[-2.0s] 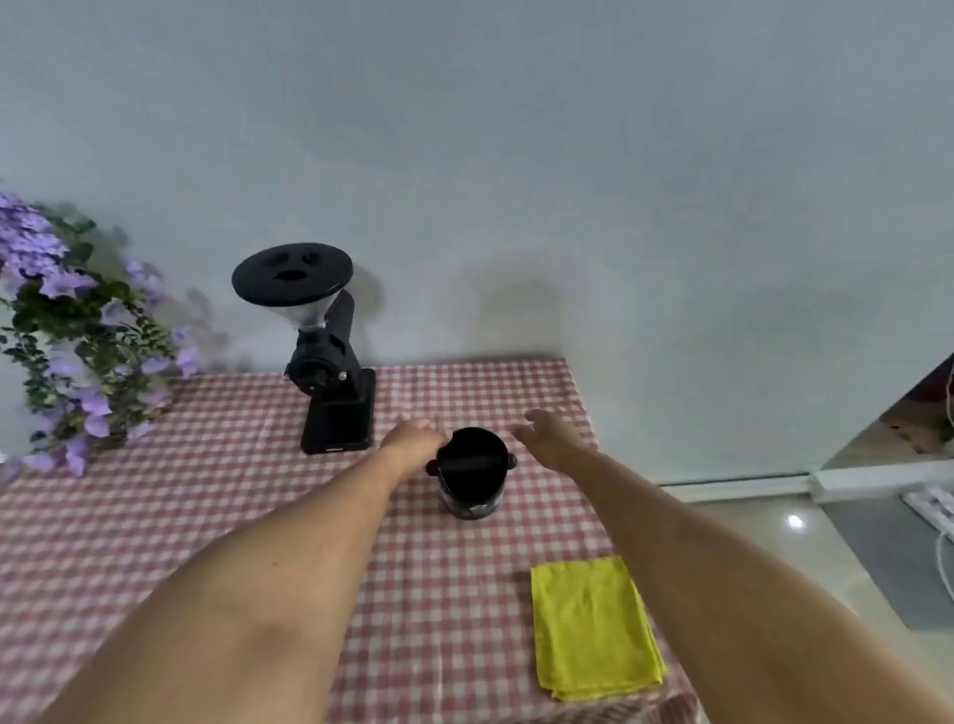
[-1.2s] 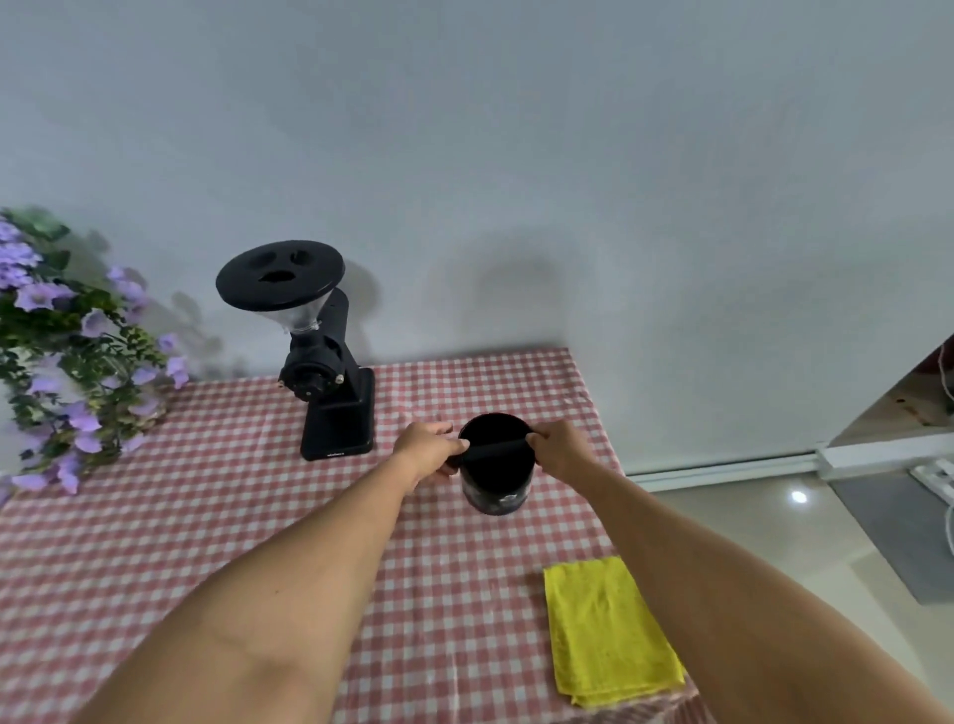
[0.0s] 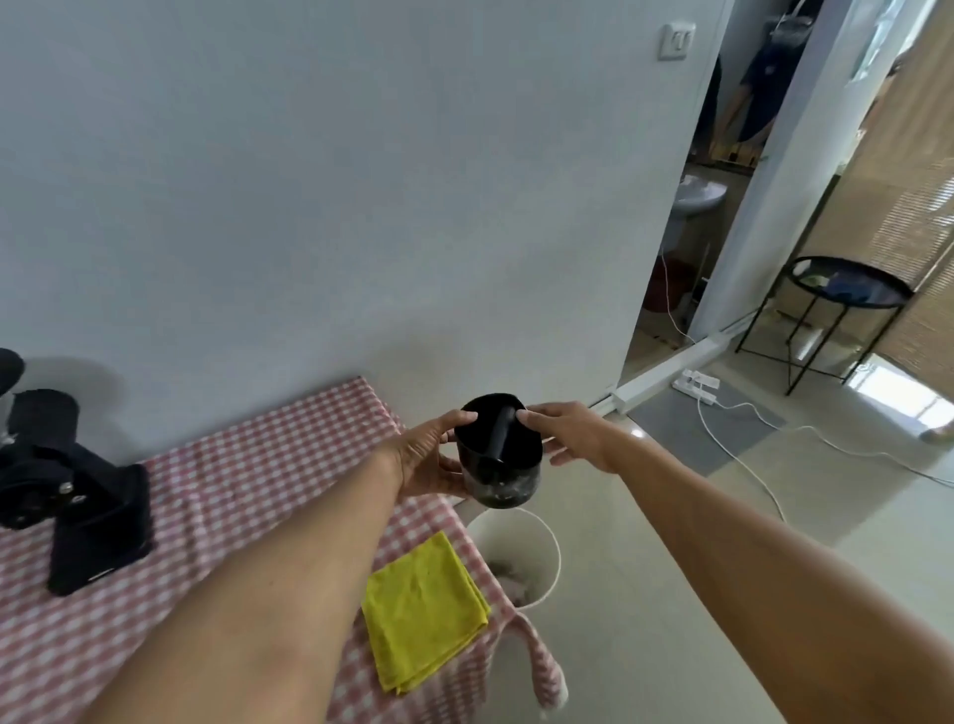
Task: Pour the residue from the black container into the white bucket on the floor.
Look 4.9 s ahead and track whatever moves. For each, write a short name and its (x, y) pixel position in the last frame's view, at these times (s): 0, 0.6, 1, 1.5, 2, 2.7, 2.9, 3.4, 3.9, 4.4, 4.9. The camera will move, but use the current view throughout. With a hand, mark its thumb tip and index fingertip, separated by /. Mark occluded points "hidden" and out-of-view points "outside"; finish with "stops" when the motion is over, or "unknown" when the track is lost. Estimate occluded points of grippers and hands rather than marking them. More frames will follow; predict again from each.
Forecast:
black container with crossbar: (499, 451) (547, 434) (539, 436) (530, 480) (518, 519) (507, 544) (502, 542) (507, 538) (500, 541) (501, 534) (514, 532)
left hand: (484, 422)/(482, 440) (538, 416)/(528, 435) (529, 423)/(525, 439) (524, 472)/(519, 483) (515, 506)/(502, 513) (517, 537)/(491, 533) (518, 544)/(489, 531) (526, 558)/(501, 529) (525, 567)/(507, 530) (521, 558)/(499, 523) (515, 526)/(484, 524)
right hand: (520, 416)/(517, 422) (569, 426)/(558, 431) (558, 435)/(549, 436) (545, 475)/(537, 476) (528, 512)/(521, 513) (549, 534)/(538, 516) (551, 535)/(537, 517) (552, 535)/(539, 515) (555, 535)/(539, 514) (554, 534)/(539, 514) (539, 509)/(536, 503)

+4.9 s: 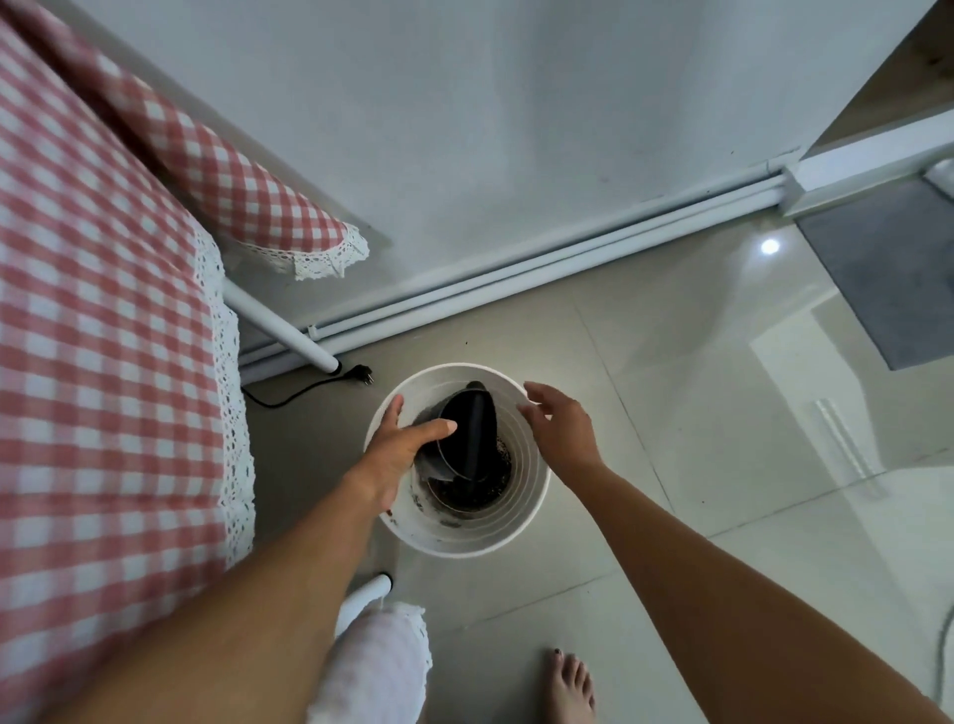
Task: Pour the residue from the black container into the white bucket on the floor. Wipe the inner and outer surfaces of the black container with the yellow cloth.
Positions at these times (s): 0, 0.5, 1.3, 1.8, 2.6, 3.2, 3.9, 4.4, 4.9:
black container with crossbar: (459, 433) (458, 412) hidden hidden hidden hidden hidden hidden hidden
left hand: (455, 429)/(411, 398) (426, 375)/(422, 356) unknown
right hand: (522, 402)/(526, 384) (482, 352)/(476, 328) unknown

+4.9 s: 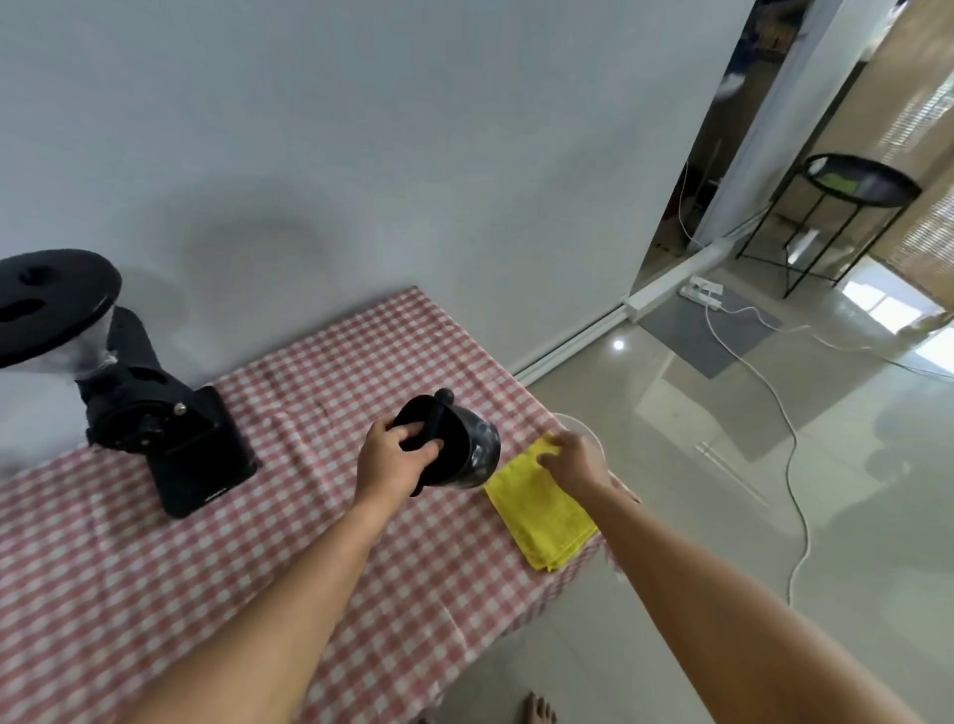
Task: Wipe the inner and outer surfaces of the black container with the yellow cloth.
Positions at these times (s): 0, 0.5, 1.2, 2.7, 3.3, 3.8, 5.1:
black container with crossbar: (449, 443) (452, 457) (453, 423) (464, 401) (473, 397) (501, 418) (475, 379)
yellow cloth: (540, 505) (539, 509) (528, 430) (519, 402) (525, 409) (554, 395) (522, 371)
left hand: (438, 439)/(423, 425) (442, 456)/(429, 441) (434, 418)/(421, 406) (454, 392)/(443, 370) (462, 388)/(450, 365) (493, 408)/(495, 377) (471, 365)/(459, 354)
right hand: (538, 461)/(549, 448) (560, 470)/(562, 470) (537, 402)/(523, 416) (498, 396)/(492, 361) (513, 363)/(493, 378) (527, 323)/(500, 370) (509, 363)/(518, 322)

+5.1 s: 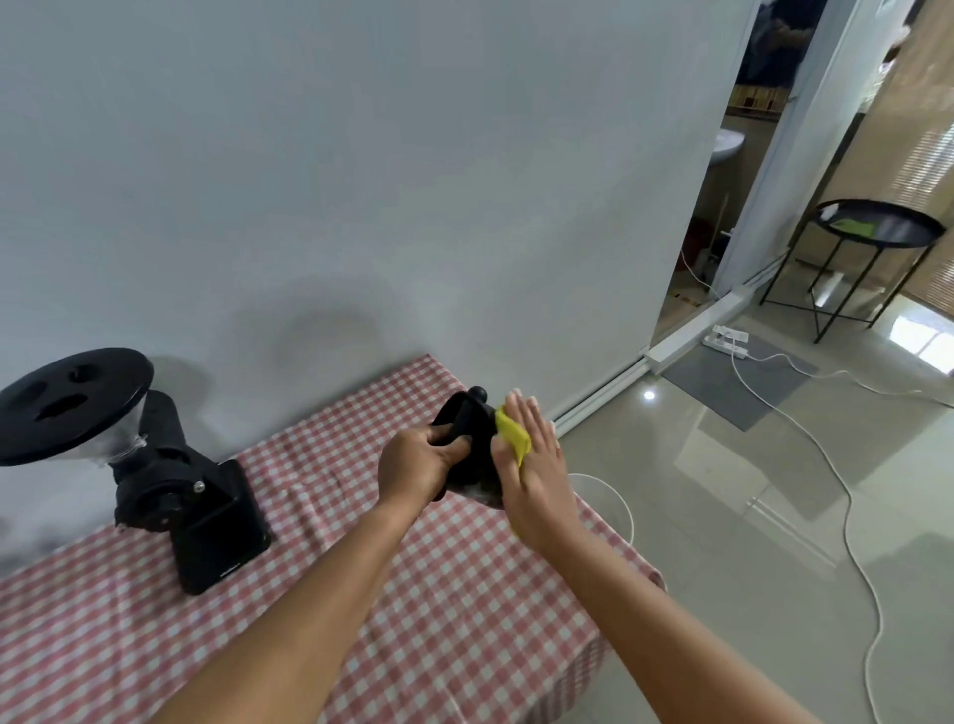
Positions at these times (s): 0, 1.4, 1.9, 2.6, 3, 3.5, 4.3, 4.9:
black container with crossbar: (473, 449) (484, 449) (491, 416) (487, 385) (488, 383) (486, 407) stops
yellow cloth: (514, 442) (529, 449) (527, 439) (523, 409) (525, 397) (515, 414) (514, 413) (527, 420)
left hand: (467, 436)/(458, 424) (493, 378)/(495, 414) (486, 406)/(484, 425) (464, 396)/(468, 375) (462, 394)/(474, 372) (462, 414)/(474, 396) (465, 417)/(482, 393) (459, 415)/(474, 390)
right hand: (499, 436)/(509, 394) (481, 452)/(519, 398) (521, 423)/(542, 383) (522, 403)/(528, 350) (517, 387)/(518, 342) (505, 404)/(516, 367) (496, 401)/(499, 364) (527, 364)/(510, 399)

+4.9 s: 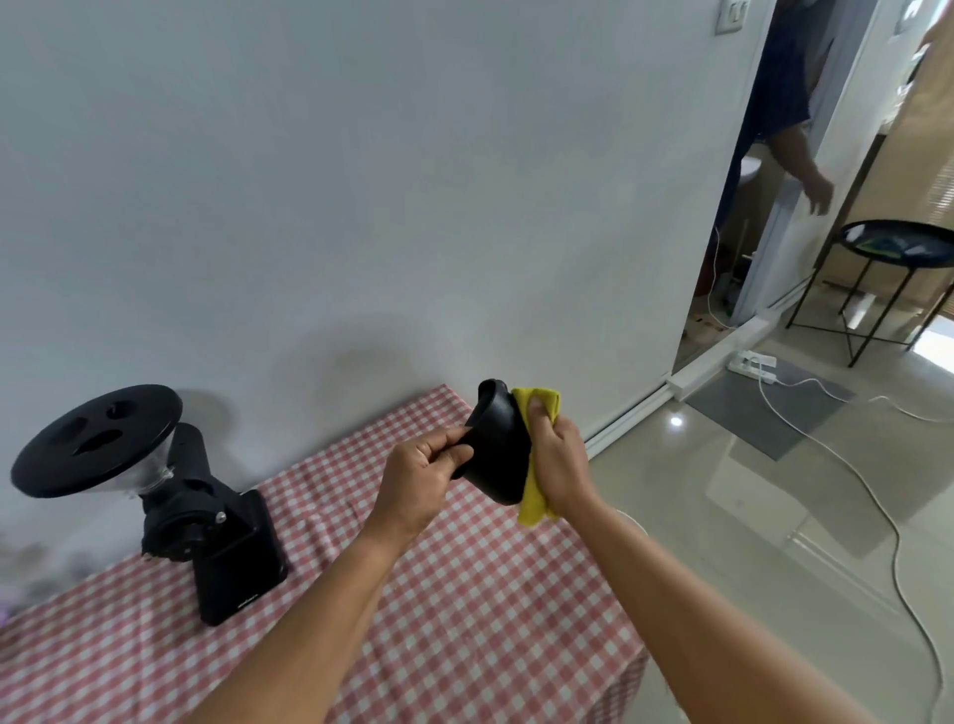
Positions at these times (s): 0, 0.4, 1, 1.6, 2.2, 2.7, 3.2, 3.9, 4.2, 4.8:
black container with crossbar: (496, 443) (496, 455) (494, 450) (498, 446) (496, 446) (505, 440) (511, 443) (512, 423) (514, 419) (517, 431)
yellow cloth: (535, 454) (535, 472) (531, 467) (545, 459) (539, 462) (556, 440) (564, 450) (571, 439) (575, 426) (577, 442)
left hand: (468, 449)/(482, 425) (489, 452)/(495, 439) (489, 455)/(490, 426) (484, 448)/(491, 421) (488, 448)/(497, 425) (494, 448)/(502, 431) (487, 450)/(495, 429) (500, 459)/(491, 454) (501, 453)/(496, 449) (488, 461)/(487, 443)
right hand: (535, 398)/(518, 433) (540, 416)/(520, 447) (533, 421)/(513, 429) (543, 408)/(522, 437) (536, 421)/(531, 406) (554, 388)/(530, 421) (555, 399)/(535, 427) (574, 379)/(557, 419) (567, 368)/(551, 404) (539, 389)/(542, 418)

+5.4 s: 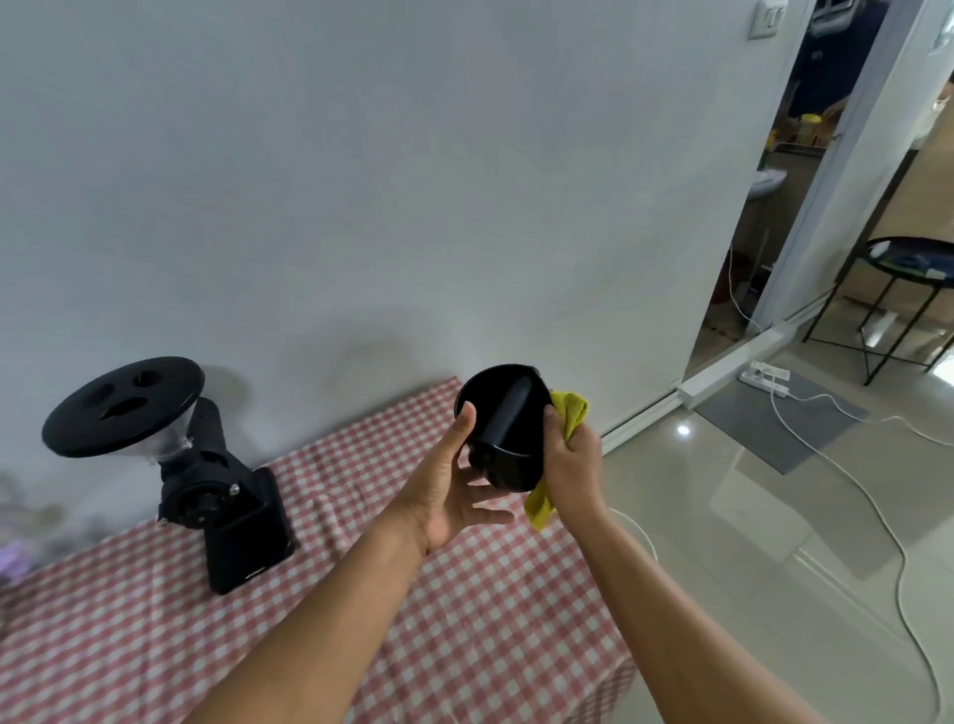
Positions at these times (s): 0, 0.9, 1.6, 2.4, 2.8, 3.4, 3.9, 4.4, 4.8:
black container with crossbar: (507, 427) (482, 441) (487, 439) (458, 432) (456, 444) (444, 445) (472, 463) (468, 463) (477, 468)
yellow cloth: (555, 455) (506, 420) (495, 454) (480, 485) (503, 475) (516, 493) (528, 463) (517, 460) (533, 467)
left hand: (480, 411)/(505, 430) (461, 413)/(483, 422) (455, 410)/(475, 425) (434, 407)/(438, 422) (431, 415)/(435, 433) (418, 421)/(424, 442) (452, 421)/(457, 443) (449, 423)/(455, 443) (459, 428)/(466, 443)
right hand: (550, 407)/(542, 433) (499, 442)/(485, 414) (497, 495)/(465, 449) (488, 511)/(461, 454) (524, 500)/(480, 467) (537, 470)/(503, 434) (481, 420)/(488, 424) (501, 428)/(503, 401) (500, 417)/(494, 422)

